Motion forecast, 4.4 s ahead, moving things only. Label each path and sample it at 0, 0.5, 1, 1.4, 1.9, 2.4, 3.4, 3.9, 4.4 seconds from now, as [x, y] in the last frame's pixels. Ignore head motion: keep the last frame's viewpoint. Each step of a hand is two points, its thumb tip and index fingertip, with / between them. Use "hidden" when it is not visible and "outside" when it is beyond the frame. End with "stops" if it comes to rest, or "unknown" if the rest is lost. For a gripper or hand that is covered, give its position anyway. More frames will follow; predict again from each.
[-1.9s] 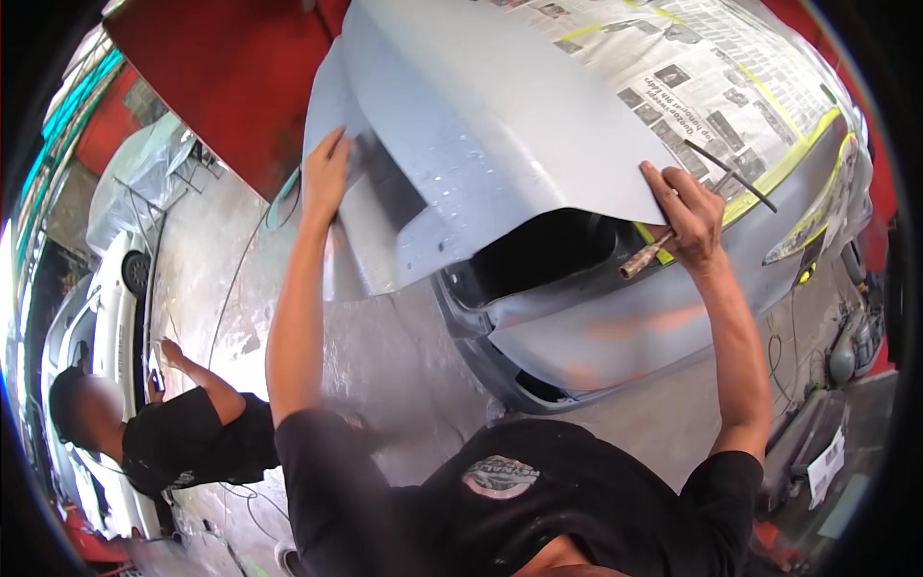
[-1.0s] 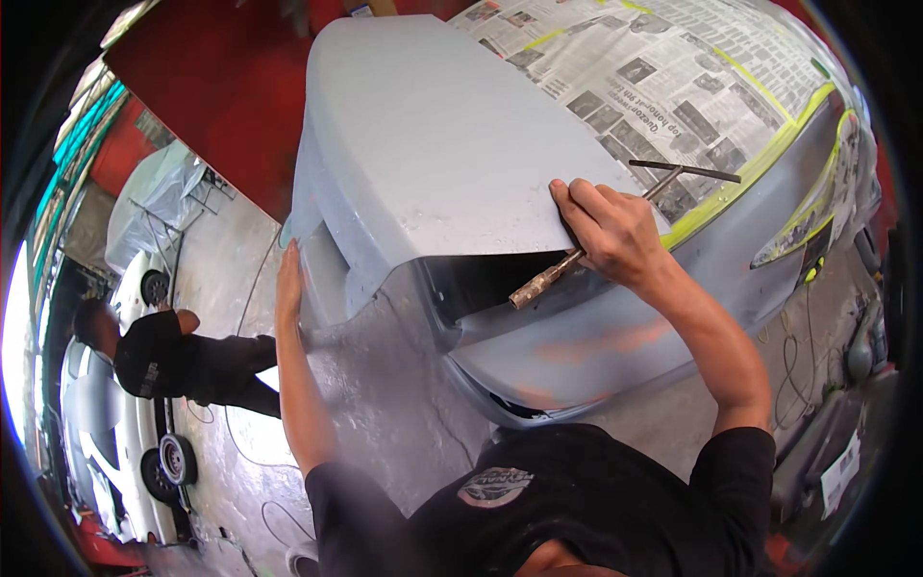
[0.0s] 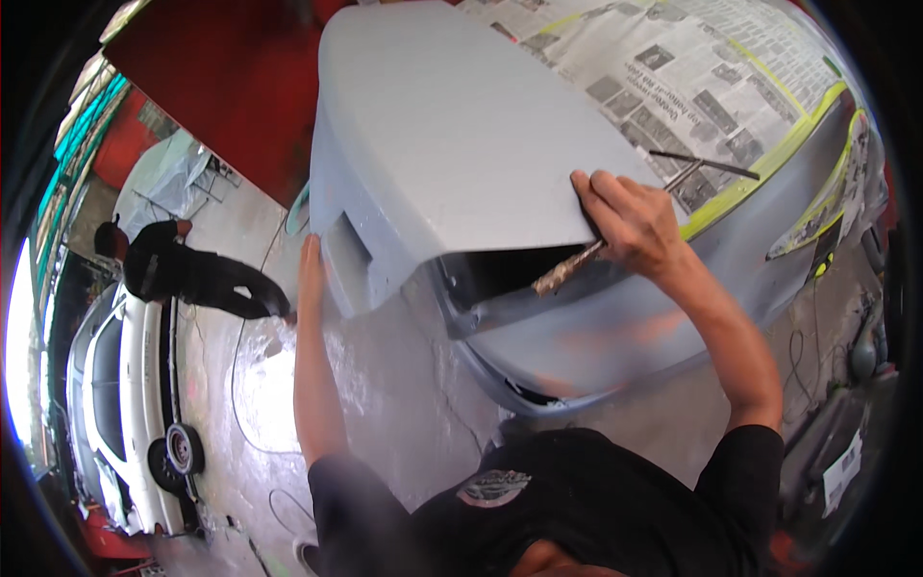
grey primed car trunk lid: [440, 137] [462, 187] [470, 201] [471, 200] [474, 195] [472, 199] [477, 197] [480, 197] [471, 201]
metal T-handle socket wrench: [623, 228] [707, 308] [688, 409] [659, 415] [633, 432] [607, 435] [523, 387] [482, 376] [477, 381]
left hand: [316, 252]/[312, 240] [360, 266]/[361, 254] [403, 287]/[409, 277] [417, 285]/[419, 276] [424, 285]/[426, 277] [426, 284]/[427, 278] unknown
right hand: [593, 215]/[584, 180] [712, 265]/[681, 207] [683, 376]/[694, 336] [659, 373]/[669, 352] [629, 389]/[640, 373] [600, 398]/[611, 378] [522, 373]/[534, 329] [474, 360]/[481, 320] [474, 365]/[476, 322]

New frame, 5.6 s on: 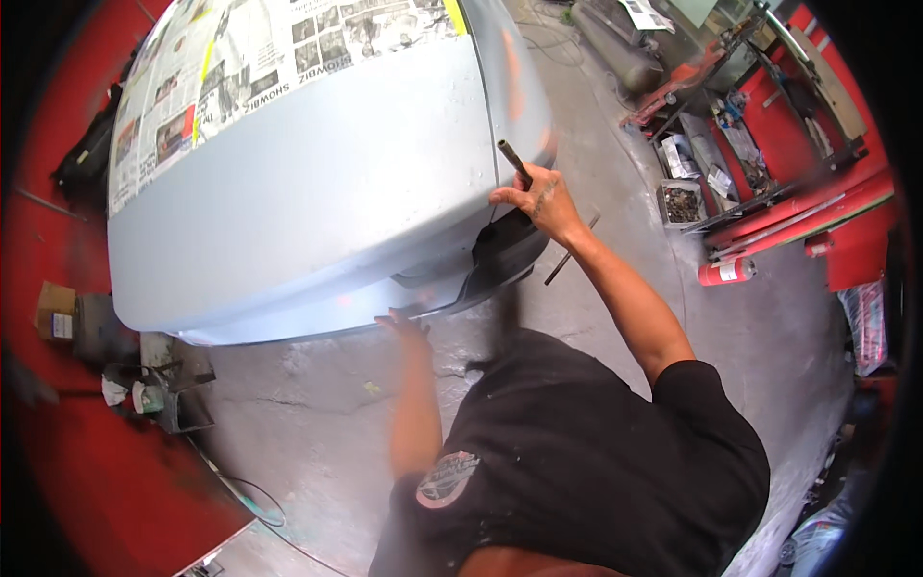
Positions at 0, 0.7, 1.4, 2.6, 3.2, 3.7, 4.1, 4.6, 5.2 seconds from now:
grey primed car trunk lid: [296, 209] [311, 222] [309, 224] [164, 244] stops
metal T-handle socket wrench: [544, 202] [537, 207] [534, 211] [545, 215] [569, 206] [597, 213] [580, 219] [578, 268] [573, 326]
left hand: [384, 313]/[380, 316] [377, 321]/[390, 319] [379, 320]/[385, 320] [268, 362]/[247, 368] [211, 297]/[197, 288] [136, 297]/[126, 305] [125, 303]/[126, 309] stops
right hand: [495, 194]/[519, 189] [493, 200]/[516, 209] [491, 198]/[509, 214] [502, 197]/[525, 213] [539, 174]/[558, 195] [567, 172]/[579, 192] [544, 180]/[557, 202] [541, 200]/[552, 222] [557, 297]/[555, 316]

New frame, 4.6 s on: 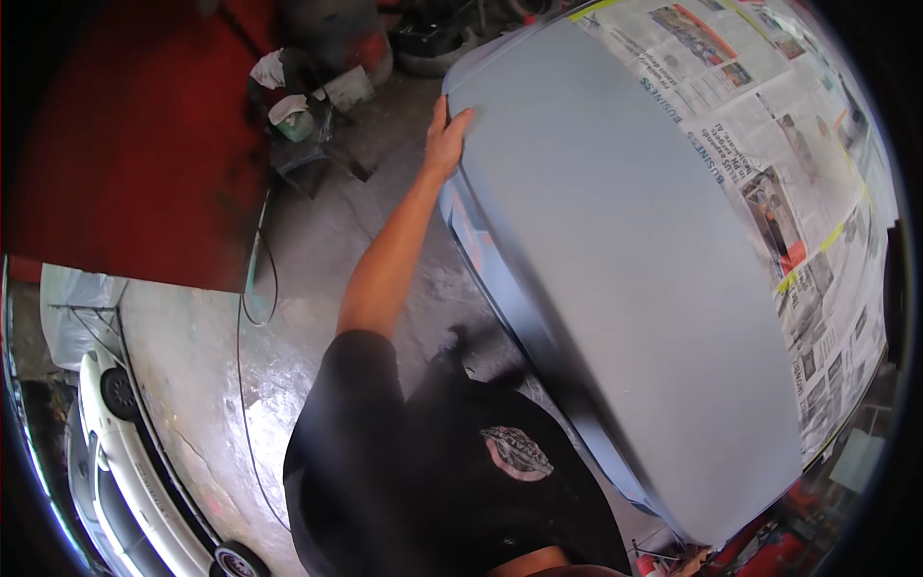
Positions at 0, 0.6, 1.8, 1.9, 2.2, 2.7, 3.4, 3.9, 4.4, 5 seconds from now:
metal T-handle socket wrench: [668, 563] [634, 576] [569, 555] [569, 555] [555, 546] [546, 540] [545, 517] [544, 516] [554, 505] [550, 501]
right hand: [703, 529]/[690, 534] [649, 561]/[634, 560] [545, 548]/[530, 549] [545, 545]/[531, 547] [537, 529]/[534, 528] [541, 520]/[534, 522] [535, 499]/[531, 500] [537, 494]/[534, 495] [539, 488]/[535, 488] [541, 482]/[535, 484]

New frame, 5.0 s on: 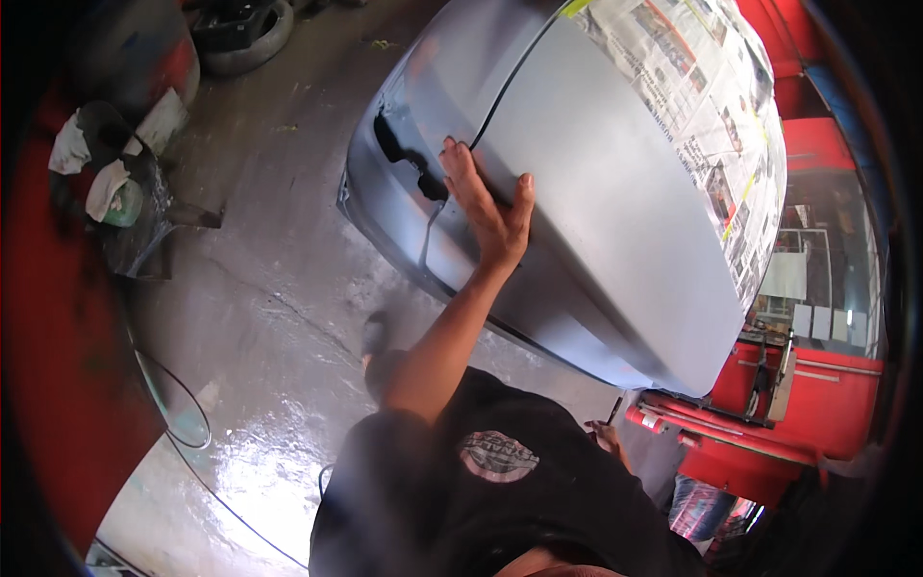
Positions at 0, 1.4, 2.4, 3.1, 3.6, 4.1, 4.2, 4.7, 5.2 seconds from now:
metal T-handle socket wrench: [607, 427] [589, 430] [565, 434] [554, 436] [542, 441] [529, 437] [529, 436] [533, 436] [545, 430]
left hand: [528, 180]/[461, 146] [525, 178]/[458, 145] [515, 176]/[453, 142] [514, 175]/[451, 142] [498, 164]/[436, 136] [486, 152]/[427, 126] [485, 151]/[427, 124] [479, 151]/[425, 125] [502, 169]/[439, 138]
right hand: [593, 420]/[585, 423] [577, 420]/[568, 422] [556, 422]/[548, 424] [547, 425]/[540, 425] [538, 423]/[532, 421] [528, 416]/[523, 415] [529, 415]/[524, 413] [536, 413]/[529, 415] [543, 416]/[536, 416]

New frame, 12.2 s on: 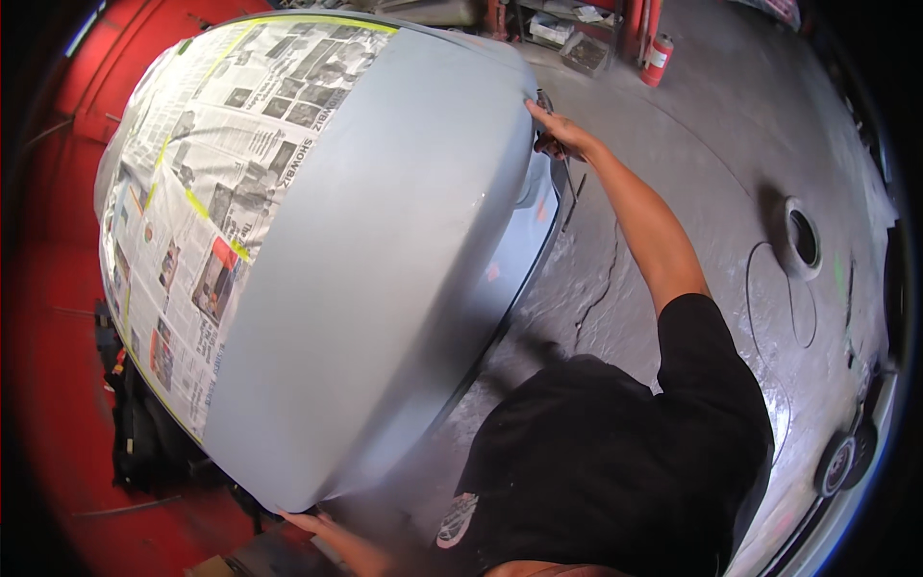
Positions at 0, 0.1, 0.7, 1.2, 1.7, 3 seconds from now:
metal T-handle socket wrench: [561, 159] [558, 155] [566, 144] [572, 136] [569, 143] [566, 147]
right hand: [527, 103]/[528, 129] [527, 102]/[528, 129] [558, 98]/[544, 107] [539, 83]/[536, 96] [537, 83]/[531, 101] [541, 98]/[538, 124]

